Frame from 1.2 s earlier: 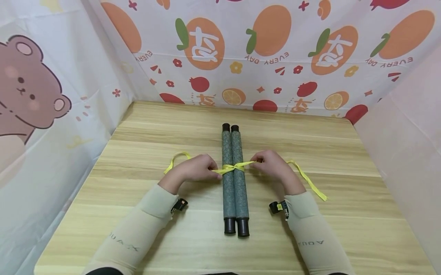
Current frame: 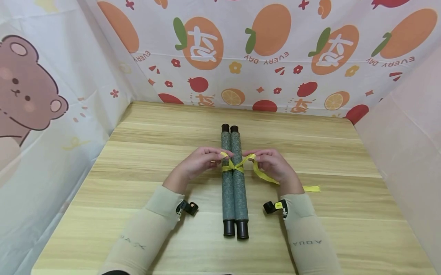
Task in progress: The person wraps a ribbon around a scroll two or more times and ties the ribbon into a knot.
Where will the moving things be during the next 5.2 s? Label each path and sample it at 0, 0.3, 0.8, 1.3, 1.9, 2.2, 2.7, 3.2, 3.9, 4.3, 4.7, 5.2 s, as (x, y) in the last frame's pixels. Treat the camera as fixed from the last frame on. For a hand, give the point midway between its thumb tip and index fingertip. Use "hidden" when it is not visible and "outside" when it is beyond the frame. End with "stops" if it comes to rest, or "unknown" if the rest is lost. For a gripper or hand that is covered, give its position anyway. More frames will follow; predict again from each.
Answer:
yellow ribbon: (234, 167) (234, 167) (233, 166) (233, 161) (233, 164) (234, 163) (235, 162) (234, 159) stops
left hand: (215, 158) (218, 155) (219, 152) (223, 158) (225, 161) (224, 160) (224, 161) (224, 158) (224, 158) (225, 159) (224, 154) (223, 150)
right hand: (241, 160) (236, 155) (227, 155) (222, 159) (220, 160) (223, 158) (224, 154) (223, 155) (224, 154) (225, 152) (228, 150) (229, 149)

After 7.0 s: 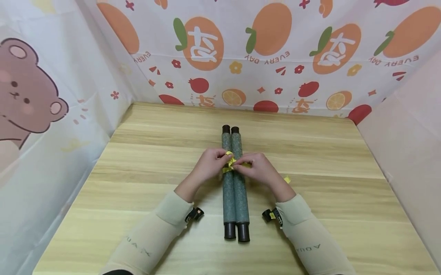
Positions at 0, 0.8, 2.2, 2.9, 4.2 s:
left hand: (218, 161) (220, 158) (223, 164) (221, 169) (218, 170)
right hand: (222, 167) (222, 160) (222, 160) (227, 166) (232, 160)

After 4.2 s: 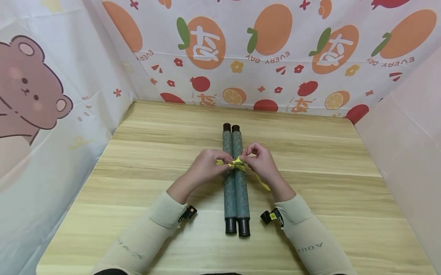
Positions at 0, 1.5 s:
left hand: (220, 166) (202, 169)
right hand: (233, 157) (244, 160)

